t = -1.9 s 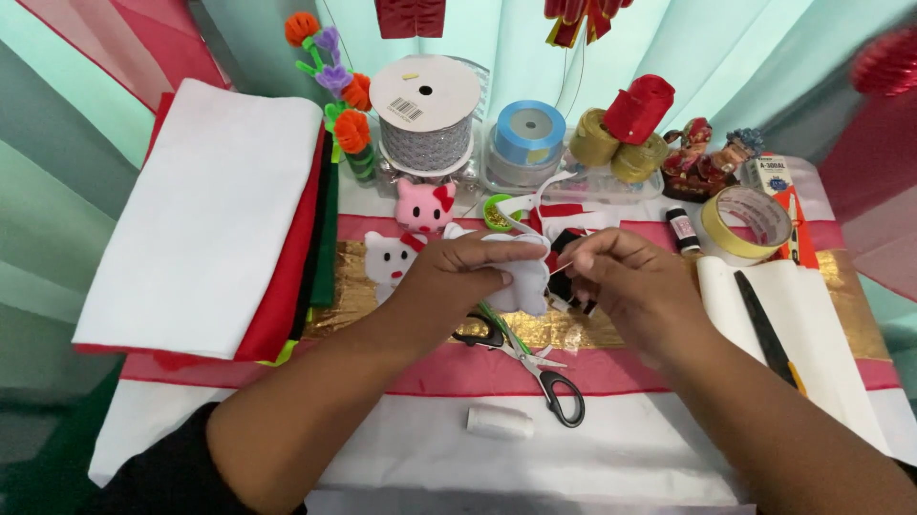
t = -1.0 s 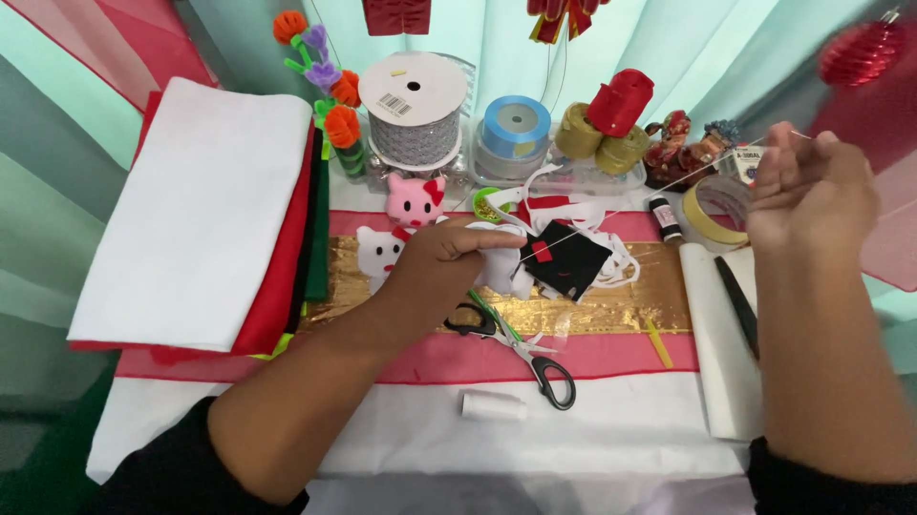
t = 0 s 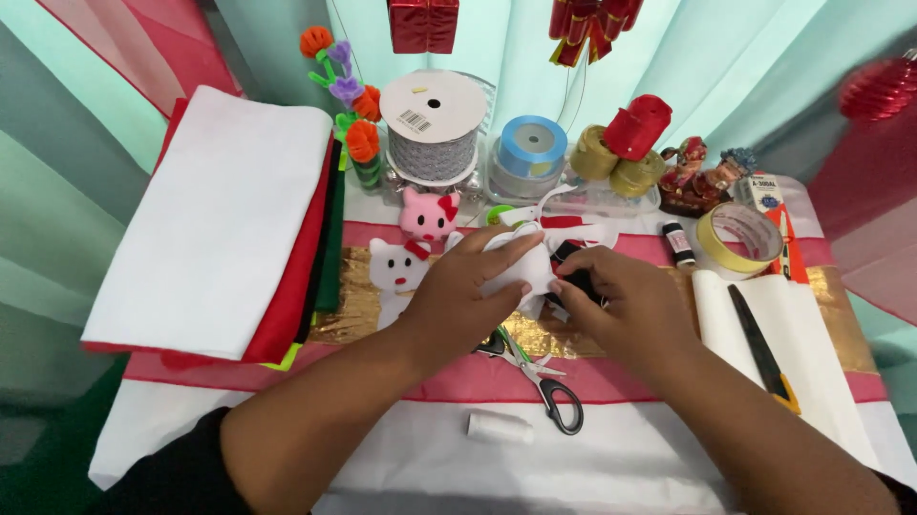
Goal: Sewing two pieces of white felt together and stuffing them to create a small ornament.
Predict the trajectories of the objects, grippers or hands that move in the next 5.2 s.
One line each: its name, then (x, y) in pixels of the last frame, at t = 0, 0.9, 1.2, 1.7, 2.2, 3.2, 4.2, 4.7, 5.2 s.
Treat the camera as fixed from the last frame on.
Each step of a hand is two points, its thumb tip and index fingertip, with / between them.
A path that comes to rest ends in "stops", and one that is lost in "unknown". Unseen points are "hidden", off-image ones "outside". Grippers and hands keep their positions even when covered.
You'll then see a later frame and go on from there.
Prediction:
white cat-shaped felt ornament: (520, 266) (518, 274) (514, 278) (510, 273) (507, 274) (525, 283) (526, 287) (528, 292) (530, 295)
sewing needle with white thread: (553, 282) (578, 264) (703, 189) (870, 176) (859, 170) (551, 292) (550, 297) stops
left hand: (522, 279)/(537, 226) (503, 279)/(539, 243) (488, 279)/(537, 251) (510, 280)/(535, 236) (504, 283)/(537, 240) (529, 299)/(549, 253) (532, 305)/(553, 261) (530, 307)/(555, 268) (540, 304)/(556, 266)
right hand: (556, 288)/(562, 270) (582, 276)/(578, 255) (711, 182)/(680, 187) (863, 173)/(836, 157) (875, 171)/(845, 148) (574, 302)/(545, 283) (575, 305)/(545, 292) (571, 314)/(545, 301) (555, 318)/(551, 283)

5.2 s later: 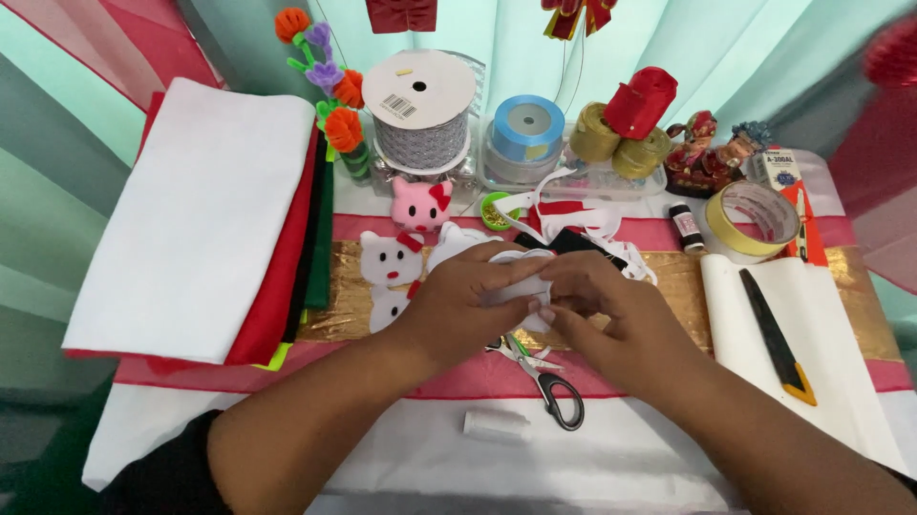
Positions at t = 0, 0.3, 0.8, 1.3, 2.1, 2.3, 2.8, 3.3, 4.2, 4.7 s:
white cat-shaped felt ornament: (523, 288) (523, 285) (517, 278) (506, 273) (512, 277) (514, 278) (513, 279) (517, 283) (523, 285) (530, 293)
sewing needle with white thread: (546, 296) (559, 274) (882, 132) outside (542, 294) (543, 294) (542, 296) (544, 295) (567, 260) (603, 247)
left hand: (533, 297)/(550, 256) (528, 293)/(548, 253) (505, 295)/(543, 250) (497, 288)/(536, 238) (514, 284)/(540, 240) (513, 284)/(539, 242) (513, 285)/(537, 243) (518, 288)/(542, 249) (525, 292)/(552, 248) (531, 303)/(563, 262)
right hand: (550, 312)/(545, 274) (576, 278)/(572, 269) (916, 127)/(898, 132) (916, 128)/(904, 118) (548, 304)/(539, 301) (550, 303)/(540, 300) (551, 307)/(540, 305) (549, 306)/(539, 304) (575, 268)/(558, 268) (621, 228)/(616, 233)

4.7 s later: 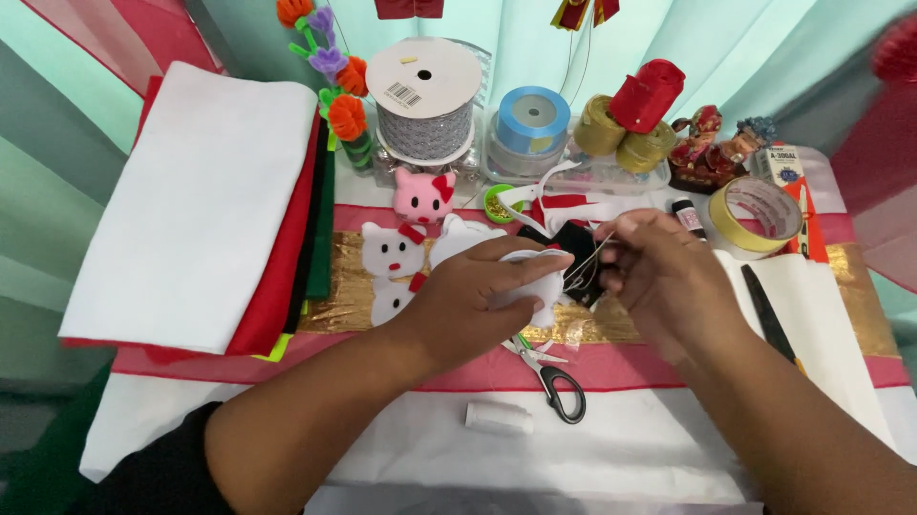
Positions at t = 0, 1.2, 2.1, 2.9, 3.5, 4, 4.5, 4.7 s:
sewing needle with white thread: (606, 240) (562, 271) (561, 285) stops
left hand: (534, 295)/(566, 255) (526, 285)/(554, 236) (528, 290)/(557, 242) stops
right hand: (624, 222)/(619, 226) (580, 274)/(565, 264) (578, 277)/(562, 277) (562, 283)/(548, 277) (566, 278)/(556, 278) (566, 280)/(552, 282) stops

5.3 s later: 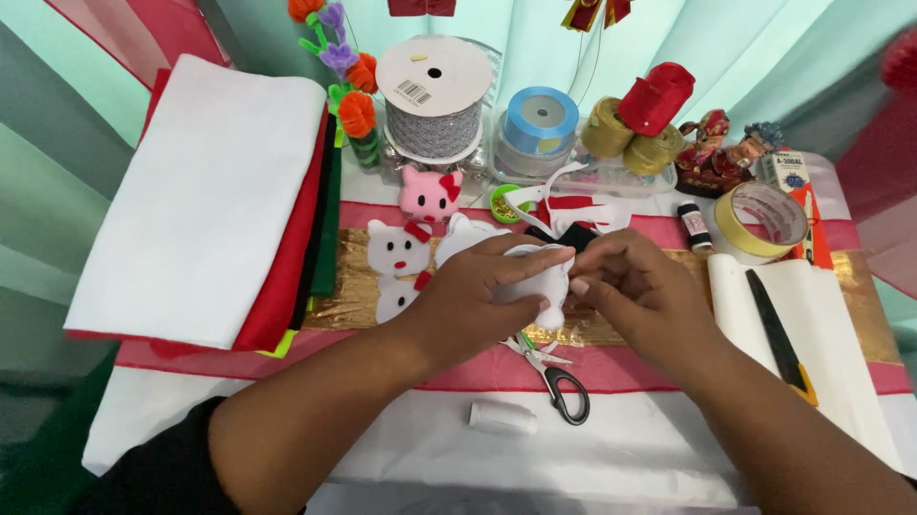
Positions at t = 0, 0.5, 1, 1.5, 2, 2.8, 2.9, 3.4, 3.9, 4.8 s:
white cat-shaped felt ornament: (536, 285) (533, 283) (522, 276) (518, 272) (514, 271) (541, 285) (542, 283) (546, 276) (544, 265) (545, 267)
sewing needle with white thread: (572, 279) (573, 270) outside outside (801, 197) (581, 273) (581, 273) (587, 261) stops
left hand: (539, 297)/(565, 249) (535, 293)/(559, 248) (520, 295)/(550, 246) (520, 290)/(526, 174) (517, 286)/(526, 180) (531, 267)/(535, 270) (533, 267)/(533, 273) (544, 271)/(546, 258) (538, 272)/(545, 250) (547, 300)/(566, 233)
right hand: (576, 287)/(576, 266) (586, 274)/(586, 266) outside/(887, 138) outside outside (568, 287)/(572, 274) (558, 287)/(561, 277) (567, 269)/(569, 263) (568, 275)/(573, 267) (577, 272)/(577, 283)

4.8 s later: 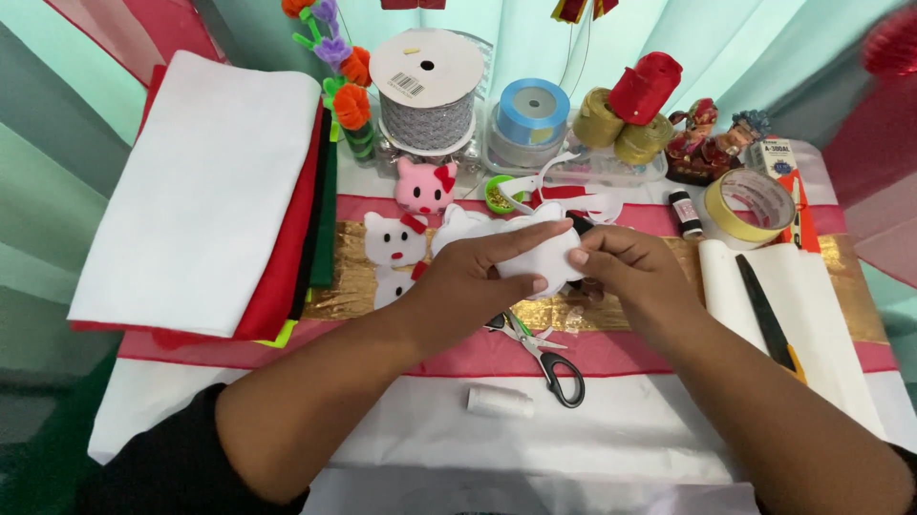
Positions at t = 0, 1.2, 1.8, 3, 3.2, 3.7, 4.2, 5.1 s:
white cat-shaped felt ornament: (540, 253) (537, 274) (535, 226) (546, 222) (543, 218) (529, 286) (519, 278) (485, 239)
sewing needle with white thread: (582, 252) (569, 266) (582, 269) (610, 224) (593, 237) (573, 251) (567, 257) (587, 269)
left hand: (543, 283)/(560, 218) (534, 259)/(544, 257) (496, 248)/(537, 258) (521, 239)/(515, 185) (516, 240)/(506, 178) (527, 275)/(523, 264) (517, 267)/(530, 203) (468, 205)/(498, 202)
right hand: (572, 258)/(571, 269) (562, 270)/(563, 260) (585, 273)/(585, 275) (625, 221)/(588, 222) (588, 242)/(582, 238) (579, 254)/(570, 242) (585, 263)/(574, 254) (563, 357)/(543, 327)

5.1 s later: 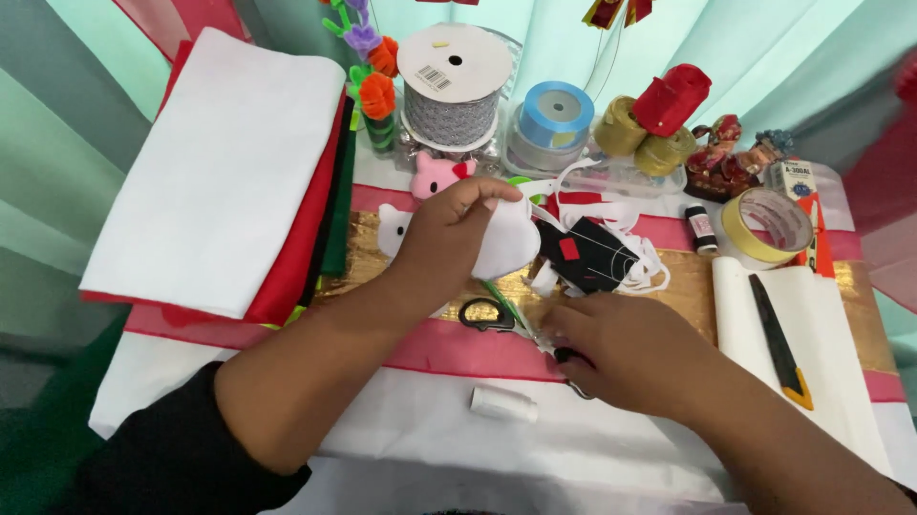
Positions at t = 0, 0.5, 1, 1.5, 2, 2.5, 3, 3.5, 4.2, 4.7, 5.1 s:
white cat-shaped felt ornament: (503, 237) (503, 242) (516, 245) (500, 249) (489, 249) (524, 264) (541, 292) (542, 296) (540, 287) (548, 292) (555, 293)
black-handled scissors: (533, 336) (526, 336) (845, 116) (774, 143) (711, 142) (686, 208) (625, 241) (632, 237) (633, 241) (640, 250) (651, 259)
left hand: (489, 202)/(519, 201) (502, 216)/(515, 213) (517, 224)/(530, 219) (505, 227)/(527, 216) (506, 221)/(509, 217) (548, 255)/(551, 225) (559, 292)/(571, 237) (554, 298)/(575, 231) (554, 288)/(570, 228) (562, 283)/(579, 230) (560, 267)/(565, 261)
right hand: (572, 361)/(553, 330) (590, 353)/(561, 328) (785, 183)/(812, 166) (734, 203)/(764, 174) (771, 195)/(716, 169) (640, 257)/(664, 182) (582, 295)/(608, 222) (589, 292)/(616, 220) (583, 293)/(616, 222) (587, 288)/(632, 228) (598, 278)/(648, 231)

